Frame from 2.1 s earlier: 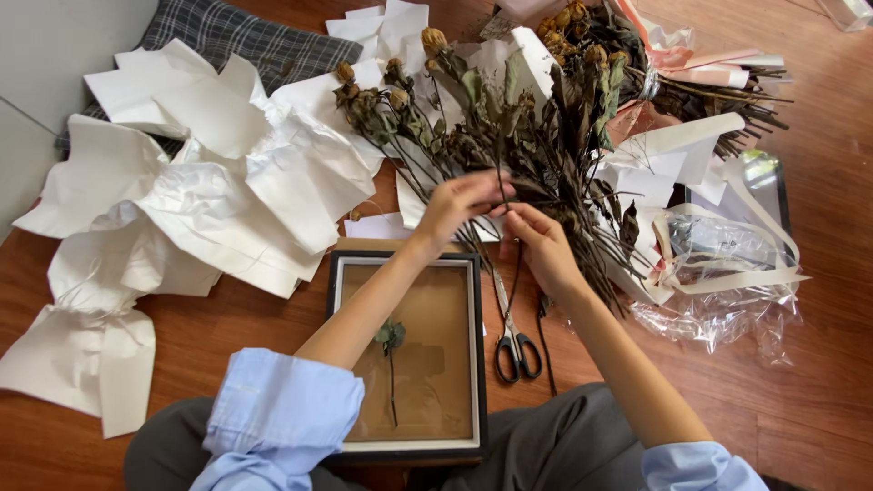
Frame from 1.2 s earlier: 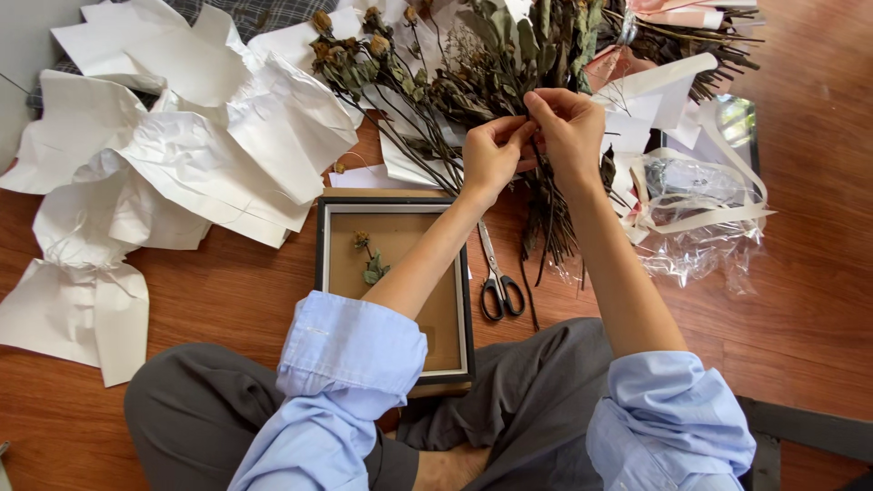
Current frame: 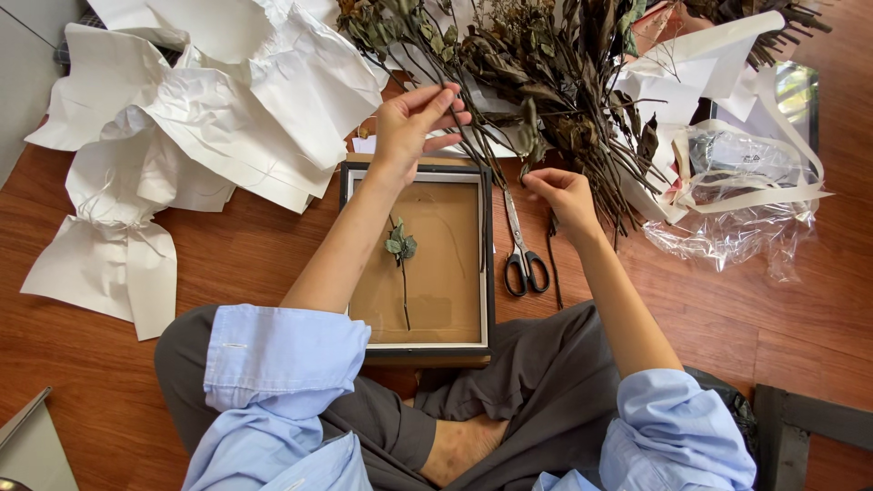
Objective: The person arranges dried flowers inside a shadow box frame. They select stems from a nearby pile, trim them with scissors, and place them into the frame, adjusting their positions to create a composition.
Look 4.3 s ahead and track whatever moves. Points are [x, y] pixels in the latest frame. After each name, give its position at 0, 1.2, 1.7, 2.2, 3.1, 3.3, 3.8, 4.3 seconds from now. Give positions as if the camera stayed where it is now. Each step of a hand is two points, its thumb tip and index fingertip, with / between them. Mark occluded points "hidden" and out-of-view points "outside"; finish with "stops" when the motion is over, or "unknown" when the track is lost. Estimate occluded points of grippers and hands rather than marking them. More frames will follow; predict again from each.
black-handled scissors: [520, 248] [520, 248] [520, 248] [520, 248] [519, 252] [538, 257] [529, 347] [504, 333]
dried yellow rose with broad green leaves: [436, 61] [446, 81] [426, 226] [426, 240] [422, 262] stops
left hand: [445, 93]/[455, 87] [465, 136]/[467, 138] [443, 268]/[444, 268] [443, 284]/[439, 287] [436, 309]/[427, 314] [437, 313]/[430, 316] stops
right hand: [526, 181]/[524, 180] [515, 197]/[508, 198] [482, 283]/[485, 281] [505, 258]/[510, 261] [520, 285]/[541, 278] [543, 284]/[562, 284] [545, 351]/[588, 370] [513, 341]/[561, 340]

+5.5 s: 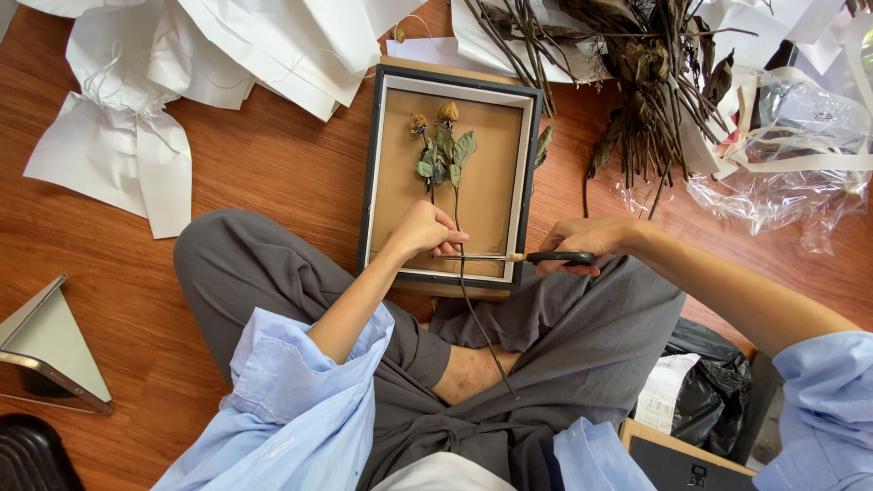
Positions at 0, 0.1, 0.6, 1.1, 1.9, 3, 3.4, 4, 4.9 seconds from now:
black-handled scissors: [522, 258] [522, 258] [555, 268] [581, 187] [559, 178] stops
dried yellow rose with broad green leaves: [456, 181] [455, 182] [456, 184] [454, 176] [456, 164] [475, 44] stops
left hand: [465, 236]/[458, 240] [464, 237]/[458, 240] [463, 241]/[456, 244] [466, 164]/[449, 177] [439, 184]/[412, 157] outside outside outside [371, 99]/[372, 99]
right hand: [540, 272]/[567, 271] [543, 272]/[563, 270] [580, 282]/[584, 278] [581, 212]/[605, 211] [455, 183]/[466, 181] outside outside outside [556, 103]/[580, 112]

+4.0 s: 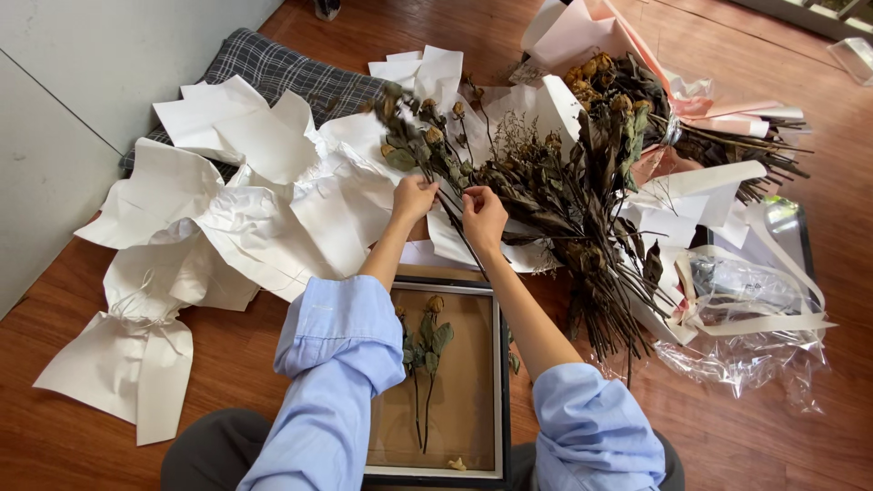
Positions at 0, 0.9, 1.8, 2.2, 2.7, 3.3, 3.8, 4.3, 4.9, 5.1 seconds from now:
black shadow box frame: [431, 382] [427, 382] [437, 312] [436, 304] stops
dried pale rose with long stem: hidden hidden hidden hidden [502, 160] [654, 137] [506, 164] [530, 153] [489, 167] [481, 270]
loose bunch of dried yellow roses: [426, 157] [423, 153] [423, 153] [420, 142] [416, 142] [410, 150] [424, 142] [423, 145] [436, 144] [428, 141]
left hand: [435, 184]/[434, 186] [357, 310]/[359, 302] [374, 240]/[356, 232] [409, 158]/[408, 163] [407, 198]/[413, 202] [441, 182]/[422, 195] [442, 174]/[444, 193] [469, 188]/[466, 194] [459, 186]/[461, 196] [415, 226]/[417, 239]
right hand: [464, 196]/[468, 194] [515, 306]/[540, 306] [531, 245]/[576, 242] [506, 201]/[514, 202] [491, 216]/[502, 208] [615, 190]/[625, 187] [506, 204]/[508, 200] [526, 196]/[532, 195] [495, 209]/[505, 205] [471, 301]/[478, 295]

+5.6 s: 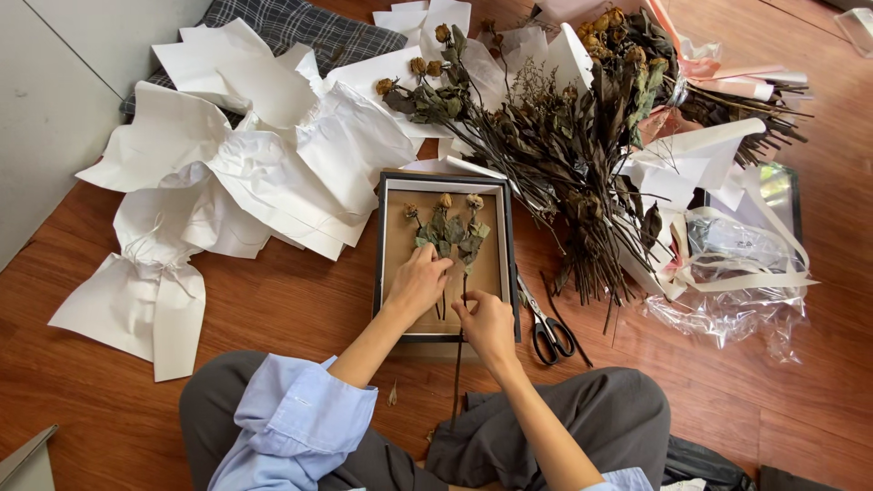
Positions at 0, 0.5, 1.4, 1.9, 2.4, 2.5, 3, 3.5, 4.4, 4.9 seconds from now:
dried pale rose with long stem: [467, 270] [463, 267] [507, 146] [524, 112] [517, 90] [520, 86] [541, 92] [527, 82] [494, 78] [501, 83]
left hand: [447, 278]/[448, 263] [450, 285]/[446, 286] [502, 158]/[508, 165] [518, 125]/[523, 135] [511, 100]/[522, 107] [517, 101]/[526, 107] [528, 103]/[528, 112] [517, 93]/[518, 99] [498, 93]/[508, 100] [496, 98]/[504, 97]
right hand: [454, 302]/[463, 297] [450, 292]/[461, 287] [520, 176]/[510, 185] [547, 108]/[543, 115] [562, 119]/[558, 119] [560, 119]/[563, 118] [558, 98]/[553, 98] [554, 115]/[551, 112] [551, 100]/[553, 104] [565, 111]/[565, 121]

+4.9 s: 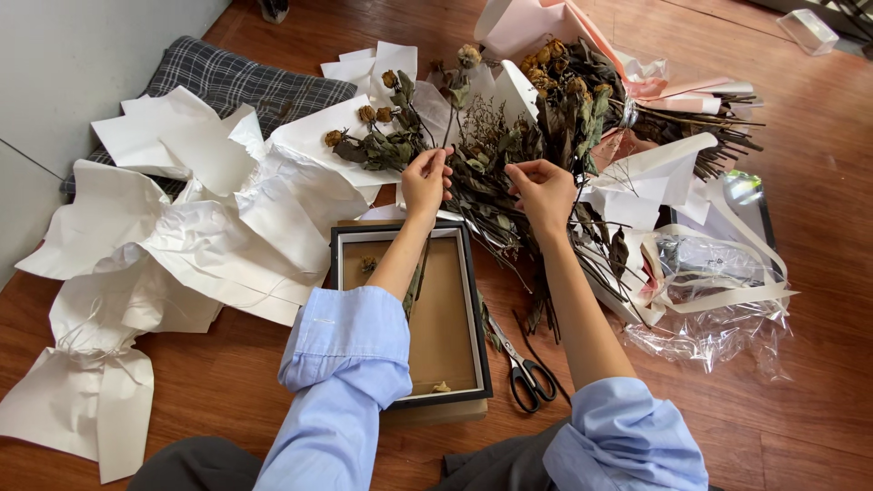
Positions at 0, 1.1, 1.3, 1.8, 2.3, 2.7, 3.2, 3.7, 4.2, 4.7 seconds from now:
black-handled scissors: [517, 360] [518, 357] [528, 357] [493, 198] [484, 212] [536, 293] [520, 341] [533, 367] [522, 360] [525, 363]
dried pale rose with long stem: [447, 136] [445, 149] [445, 155] [417, 119] [403, 157] [426, 289] [423, 278] [427, 305] stops
left hand: [443, 151]/[452, 149] [443, 176]/[439, 148] [442, 182]/[446, 158] [421, 170]/[426, 137] [420, 214]/[410, 160] [452, 360]/[440, 305] [439, 349]/[436, 300] [447, 378]/[442, 328] [438, 371]/[437, 326] [433, 372]/[439, 326]
right hand: [513, 163]/[515, 171] [536, 380]/[543, 365] [542, 385]/[552, 381] [489, 210]/[491, 236] [501, 213]/[499, 251] [555, 293]/[562, 320] [537, 350]/[554, 365] [554, 383]/[569, 397] [540, 373]/[557, 391] [536, 379]/[569, 395]

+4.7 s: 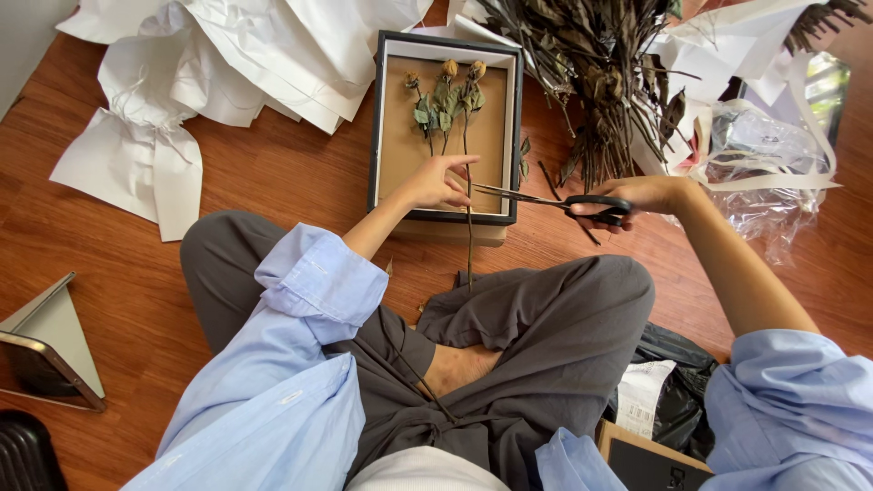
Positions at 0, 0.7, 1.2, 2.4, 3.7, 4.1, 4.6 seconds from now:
black-handled scissors: [557, 205] [538, 215] [536, 208] [524, 198] [526, 200] [525, 199] [538, 195]
left hand: [463, 200]/[477, 158] [471, 209]/[477, 166] [472, 211]/[479, 165] [474, 212]/[480, 163] stops
right hand: [570, 208]/[596, 233] [548, 220]/[579, 237] [547, 213]/[576, 230] [538, 203]/[569, 211] [549, 209]/[562, 214] [540, 217]/[568, 209] [559, 210]/[566, 195]

